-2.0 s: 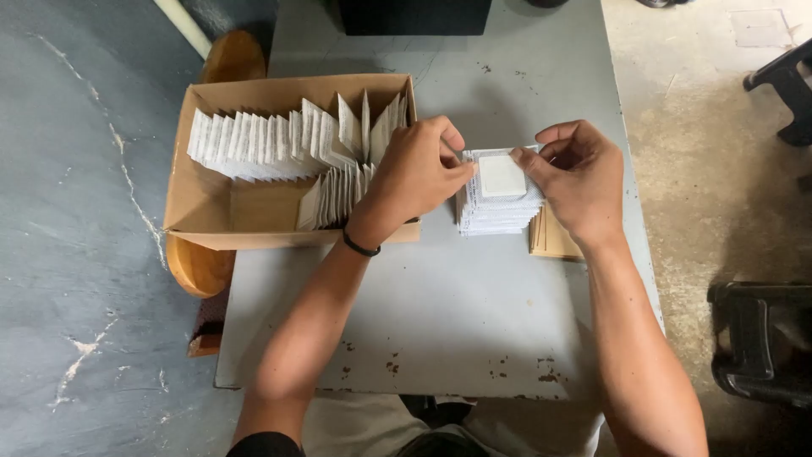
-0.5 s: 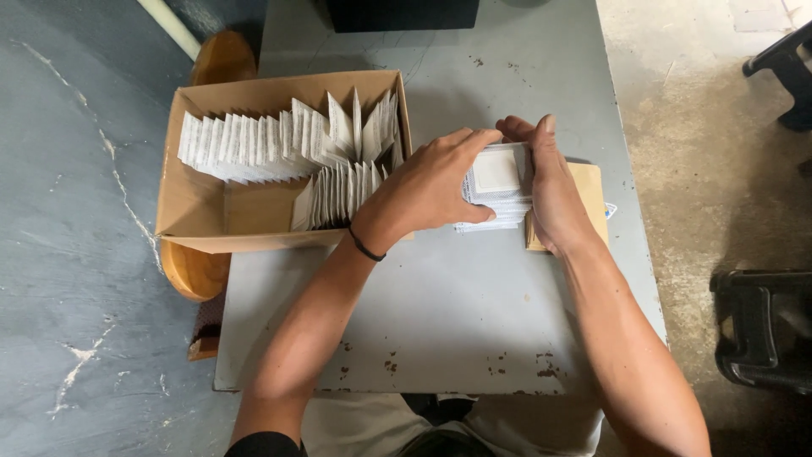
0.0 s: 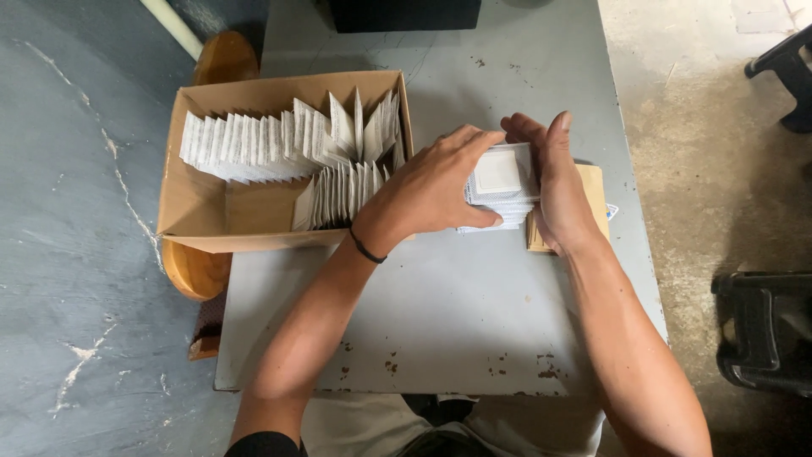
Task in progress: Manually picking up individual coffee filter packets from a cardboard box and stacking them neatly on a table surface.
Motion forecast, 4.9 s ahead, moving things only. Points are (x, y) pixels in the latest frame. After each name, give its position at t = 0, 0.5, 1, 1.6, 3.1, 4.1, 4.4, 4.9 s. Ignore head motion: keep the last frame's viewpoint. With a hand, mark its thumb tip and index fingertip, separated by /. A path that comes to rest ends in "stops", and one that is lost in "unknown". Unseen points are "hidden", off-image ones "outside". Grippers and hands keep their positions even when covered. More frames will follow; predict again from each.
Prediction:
white coffee filter packet: hidden hidden hidden hidden (323, 146) (455, 137) (446, 137) (449, 142)
left hand: (496, 224)/(502, 139) (509, 200)/(521, 169) (504, 177)/(508, 160) (296, 165)/(289, 164) (279, 125)/(282, 136) (454, 98)/(453, 110) (450, 87)/(443, 110) (451, 73)/(422, 115)
right hand: (571, 118)/(511, 117) (581, 116)/(511, 117) (534, 129)/(527, 122) (352, 187)/(364, 203) (385, 145)/(377, 137) (471, 105)/(478, 95) (477, 121)/(476, 98) (463, 119)/(465, 117)

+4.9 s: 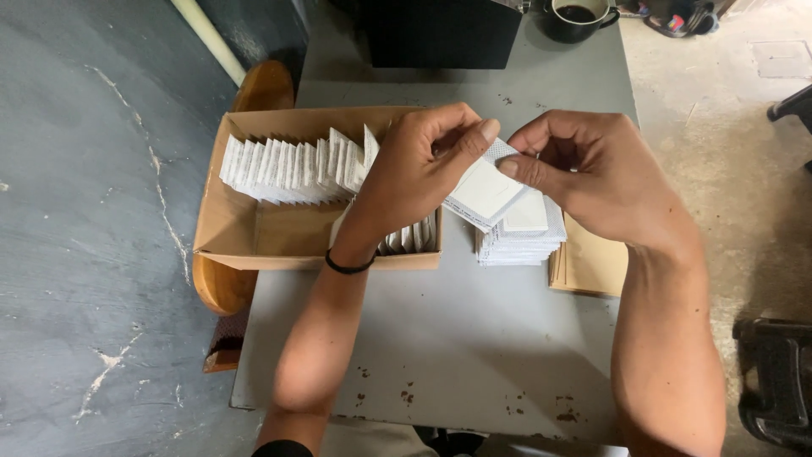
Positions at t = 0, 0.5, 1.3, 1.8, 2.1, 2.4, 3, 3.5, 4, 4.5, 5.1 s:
white coffee filter packet: (486, 187) (491, 192) (504, 166) (498, 162) (489, 139) (476, 143) (522, 156) (516, 171) (525, 167) (531, 170) (523, 181)
left hand: (495, 126)/(463, 161) (509, 143)/(497, 161) (522, 180)/(492, 172) (495, 176)/(479, 164) (481, 141)/(476, 120) (463, 129)/(469, 102) (497, 149)/(438, 168) (500, 146)/(487, 170) (512, 189)/(501, 191) (504, 180)/(509, 167) (493, 184)/(479, 190)
right hand: (500, 165)/(501, 163) (503, 167)/(506, 171) (528, 140)/(531, 151) (532, 145)/(537, 155) (528, 143)/(532, 159) (475, 218)/(480, 127) (523, 164)/(521, 151) (527, 170)/(522, 166) (543, 166)/(534, 159) (533, 179)/(541, 173) (528, 186)/(530, 177)

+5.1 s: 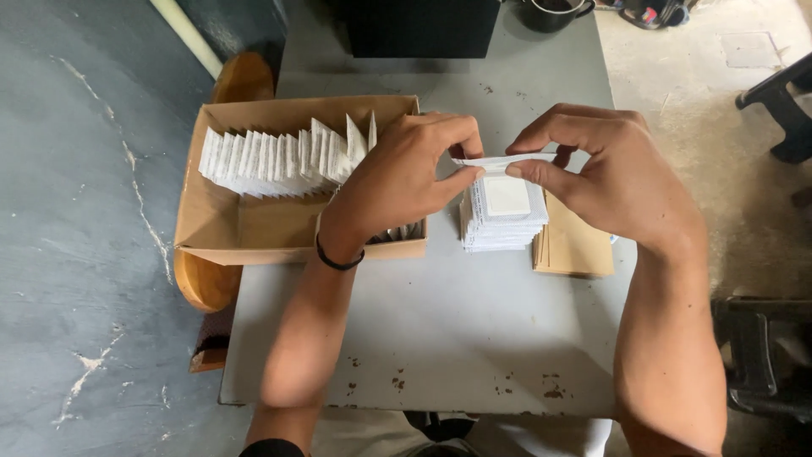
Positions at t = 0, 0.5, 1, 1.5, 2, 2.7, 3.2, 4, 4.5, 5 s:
white coffee filter packet: (505, 161) (508, 173) (508, 186) (506, 191) stops
left hand: (476, 166)/(463, 171) (470, 179)/(480, 181) (470, 186)/(486, 193) (495, 238)/(500, 181) (506, 234)/(506, 180) (507, 234)/(512, 177) (511, 239)/(517, 169) (522, 234)/(509, 170) (472, 167)/(445, 167) (310, 202)/(304, 192)
right hand: (510, 166)/(512, 158) (538, 181)/(532, 181) (537, 204)/(525, 201) (555, 200)/(536, 203) (571, 168)/(541, 137) (574, 171)/(539, 137) (572, 169)/(532, 142) (552, 170)/(526, 141) (587, 173)/(554, 154) (469, 207)/(462, 204)

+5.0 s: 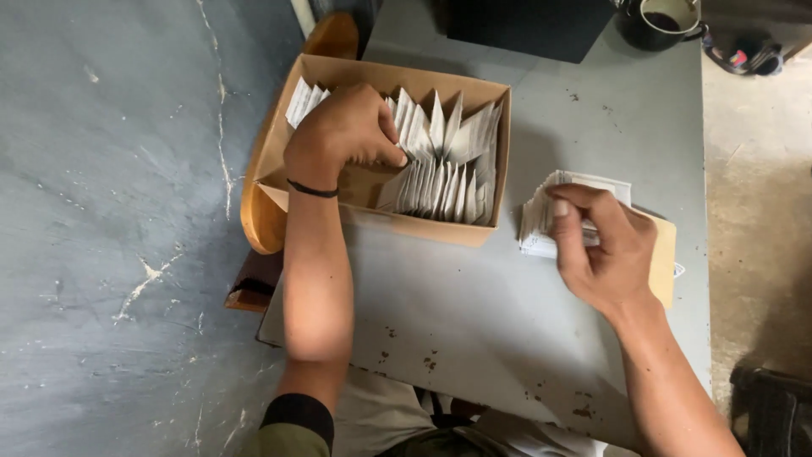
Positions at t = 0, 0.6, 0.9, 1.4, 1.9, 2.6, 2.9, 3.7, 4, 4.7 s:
white coffee filter packet: hidden hidden hidden (387, 142) (498, 118) (571, 147) (572, 151) (577, 158) (572, 161) (583, 136)
left hand: (395, 166)/(390, 156) (396, 87)/(386, 91) (383, 109)/(380, 113) (388, 149)/(373, 145) (474, 112)/(463, 119) (565, 125)/(562, 123) (579, 125)/(571, 129) (595, 100)/(564, 126) (605, 101)/(559, 129) (580, 135)/(564, 139)
right hand: (567, 202)/(557, 199) (405, 174)/(386, 174) (404, 188)/(381, 181) (408, 122)/(407, 116) (525, 142)/(536, 91) (595, 139)/(602, 139) (586, 137)/(582, 140) (581, 133)/(586, 137) (572, 142)/(590, 150) (592, 135)/(598, 125)

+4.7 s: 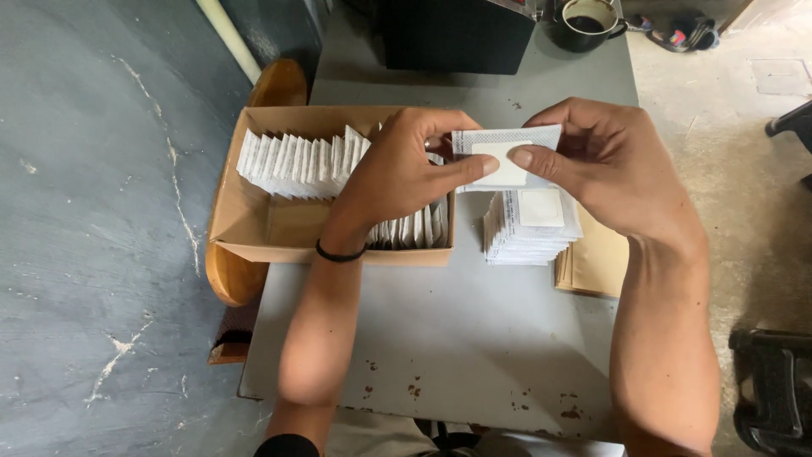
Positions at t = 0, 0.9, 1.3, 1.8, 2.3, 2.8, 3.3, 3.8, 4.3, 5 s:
white coffee filter packet: (504, 159) (522, 156) (521, 155) (516, 151) (511, 146) (514, 145) (510, 136) (512, 136) (513, 145) (534, 153)
left hand: (497, 161)/(486, 165) (511, 158)/(498, 163) (512, 174)/(510, 147) (496, 126)/(494, 146) (505, 144)/(506, 144) (509, 135)/(482, 158) (500, 131)/(494, 146) (500, 131)/(503, 136) (508, 137)/(511, 136) (524, 151)/(514, 137)
right hand: (513, 156)/(517, 145) (517, 170)/(524, 147) (526, 162)/(534, 152) (541, 136)/(541, 146) (511, 170)/(515, 143) (505, 168)/(490, 152) (506, 159)/(492, 151) (512, 151)/(506, 139) (515, 146)/(521, 141) (531, 156)/(539, 153)

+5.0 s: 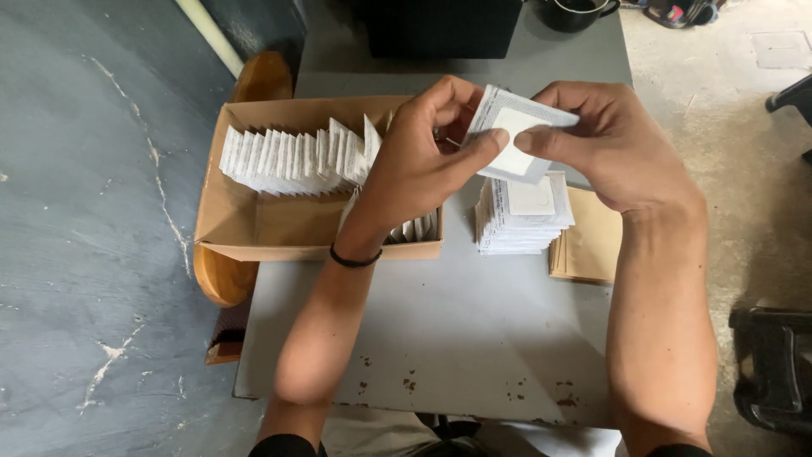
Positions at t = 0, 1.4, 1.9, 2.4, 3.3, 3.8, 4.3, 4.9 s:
white coffee filter packet: (515, 137) (527, 189) stops
left hand: (505, 135)/(494, 121) (514, 185)/(498, 162) (516, 188)/(490, 166) (533, 259)/(531, 154) (509, 241)/(514, 179) (516, 246)/(524, 170) (527, 228)/(539, 166) (514, 183)/(508, 184)
right hand: (514, 140)/(523, 137) (547, 170)/(561, 158) (541, 176)/(555, 167) (605, 131)/(545, 135) (622, 145)/(540, 134) (632, 142)/(547, 130) (639, 141)/(551, 125) (566, 152)/(564, 174)

